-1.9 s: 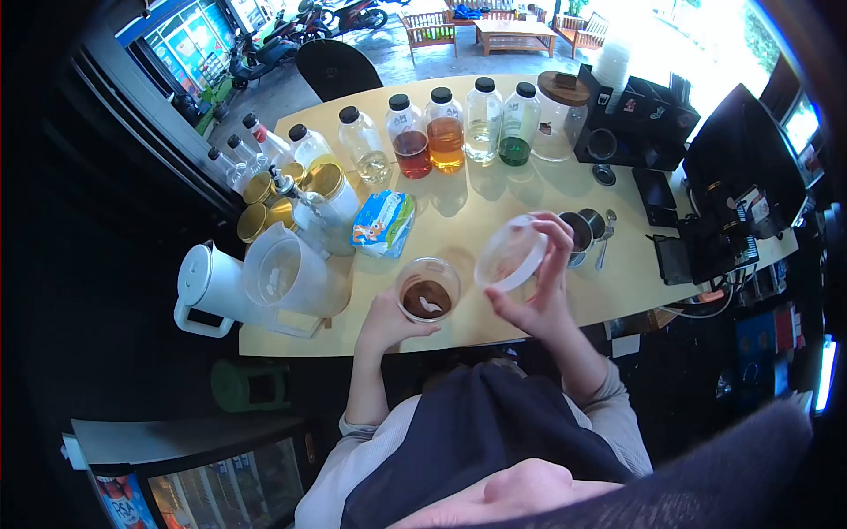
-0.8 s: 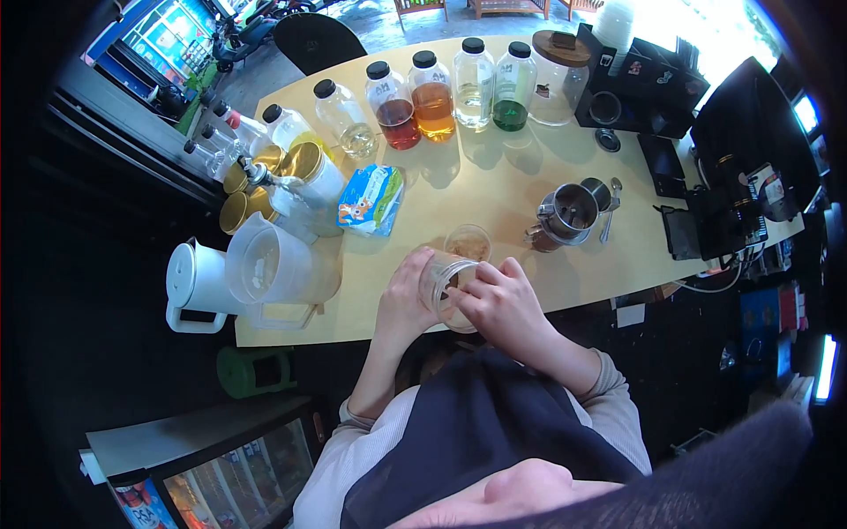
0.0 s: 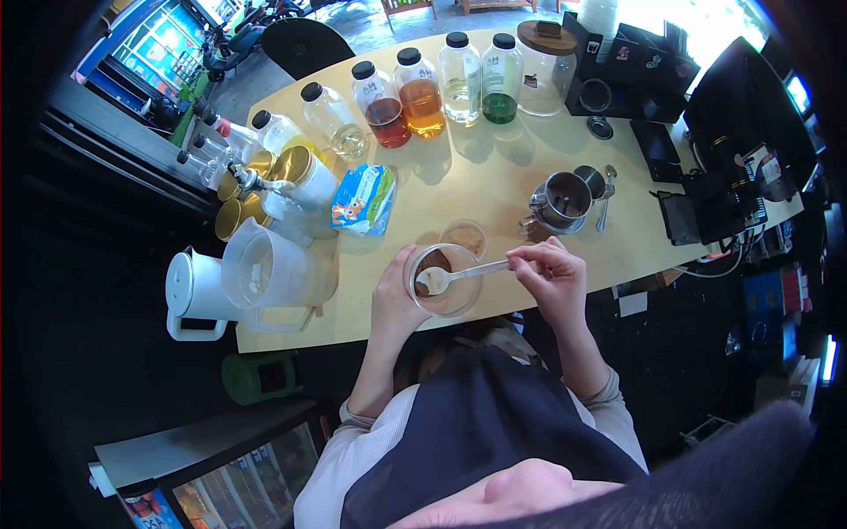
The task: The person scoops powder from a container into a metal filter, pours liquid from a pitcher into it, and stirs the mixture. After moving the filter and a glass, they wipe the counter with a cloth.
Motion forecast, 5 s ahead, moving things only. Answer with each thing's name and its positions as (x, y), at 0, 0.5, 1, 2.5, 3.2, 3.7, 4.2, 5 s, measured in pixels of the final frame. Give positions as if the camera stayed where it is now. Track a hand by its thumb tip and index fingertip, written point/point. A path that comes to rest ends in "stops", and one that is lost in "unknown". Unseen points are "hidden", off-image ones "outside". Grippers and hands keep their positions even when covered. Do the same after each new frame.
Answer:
clear plastic powder container: (442, 279) (471, 266) (518, 242) (463, 257) (405, 257) (405, 253) (411, 246) (409, 240)
round translucent plastic lid: (463, 237) (463, 237) (463, 237) (463, 237) (467, 234) (433, 203) (404, 236) (401, 226)
white plastic spoon: (463, 274) (521, 245) (603, 199) (479, 256) (416, 272) (416, 269) hidden hidden
left hand: (449, 294)/(415, 245) (485, 289)/(445, 235) (527, 275)/(497, 217) (482, 282)/(450, 234) (431, 288)/(396, 239) (433, 280)/(402, 234) (437, 270)/(413, 229) (438, 255)/(422, 215)
right hand: (512, 259)/(508, 251) (586, 229)/(580, 221) (654, 202)/(651, 195) (501, 255)/(495, 249) (460, 250)/(452, 207) (422, 234)/(466, 158) (409, 274)/(408, 227) (405, 262)/(375, 229)

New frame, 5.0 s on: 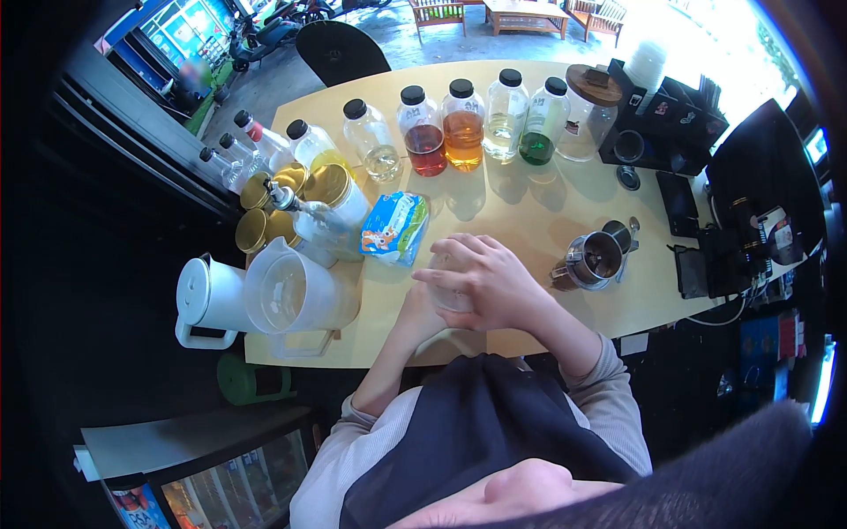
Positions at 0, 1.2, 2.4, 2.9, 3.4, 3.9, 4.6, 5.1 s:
clear plastic powder container: (447, 284) hidden (447, 239) stops
round translucent plastic lid: (451, 278) hidden (450, 225) (459, 225) stops
small steel pitcher: (617, 237) (617, 237) (617, 237) (617, 237) (612, 240) (633, 253) (646, 239) (646, 238)
left hand: (471, 299)/(458, 256) (478, 302)/(457, 252) (483, 262)/(444, 243) (572, 346)/(546, 313) (611, 293)/(615, 290) (617, 289)/(621, 281) (575, 266)/(577, 241) (559, 253)/(565, 242)
right hand: (447, 310)/(422, 275) (441, 290)/(430, 236) (579, 299)/(572, 266) (625, 293)/(627, 278) (628, 243)/(626, 241) (647, 245)/(645, 260) (661, 216)/(667, 237) (656, 215)/(662, 232)

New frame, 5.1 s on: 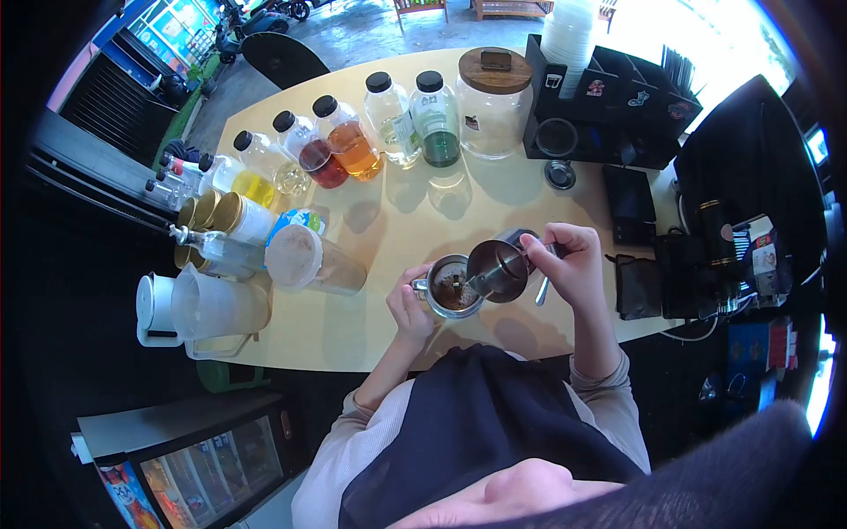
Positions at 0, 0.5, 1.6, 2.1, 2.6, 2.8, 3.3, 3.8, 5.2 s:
small steel pitcher: (502, 268) (492, 264) (483, 262) (480, 261) (478, 261) (476, 261) (476, 258) (483, 265) (476, 248)
left hand: (404, 280)/(429, 263) (402, 282)/(430, 263) (466, 309)/(443, 255) stops
right hand: (523, 236)/(538, 257) (510, 234)/(530, 256) (498, 238)/(527, 251) (494, 242)/(524, 252) (487, 246)/(514, 251) (485, 247)/(512, 252) (483, 245)/(511, 251) (489, 253)/(519, 261) (486, 231)/(516, 239)

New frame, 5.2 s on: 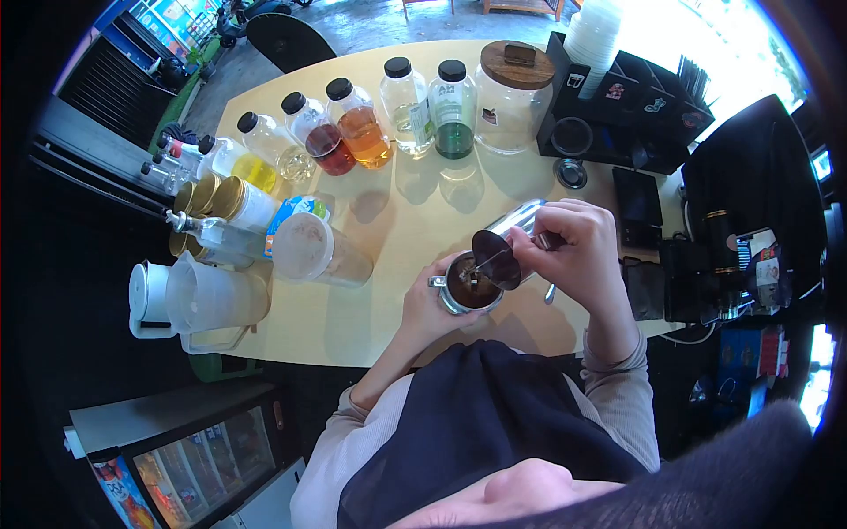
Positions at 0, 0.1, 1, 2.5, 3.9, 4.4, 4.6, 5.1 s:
small steel pitcher: (507, 247) (505, 250) (529, 250) (527, 247) (520, 236) stops
long metal spoon: (551, 292) (551, 292) (551, 292) (551, 292) (551, 292) (551, 292) (551, 292) (598, 297)
right hand: (517, 231)/(546, 241) (515, 234)/(544, 244) (540, 234)/(567, 245) (535, 231)/(562, 243) (527, 224)/(560, 233) (546, 218)/(553, 241) (541, 229)/(546, 248) (569, 238)/(577, 247)

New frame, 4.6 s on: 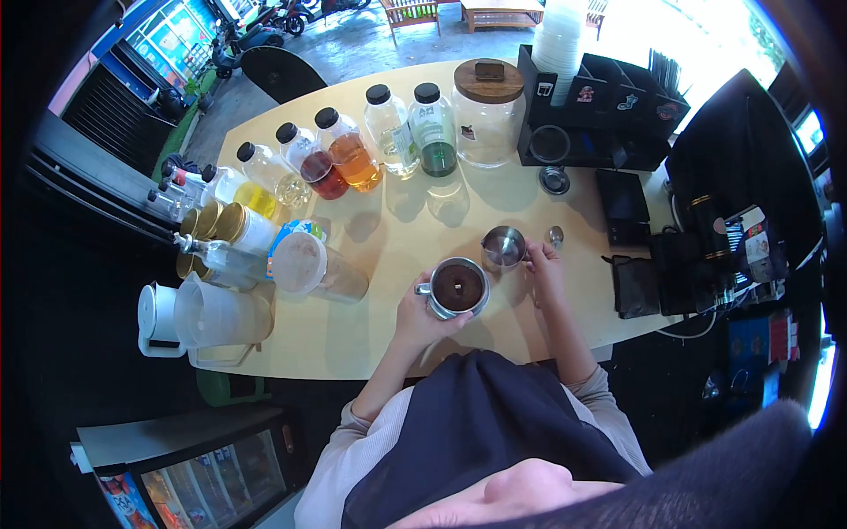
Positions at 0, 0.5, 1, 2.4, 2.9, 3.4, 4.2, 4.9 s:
long metal spoon: (553, 245) (549, 268) (567, 246) (499, 276) (489, 274) (485, 276) (486, 267) (478, 269)
right hand: (525, 235)/(531, 253) (553, 241)/(561, 249) (565, 253)/(569, 256) (493, 280)/(489, 270) (491, 281)/(485, 272) (492, 285)/(484, 274) (481, 274)/(483, 266) (476, 278)/(480, 269)

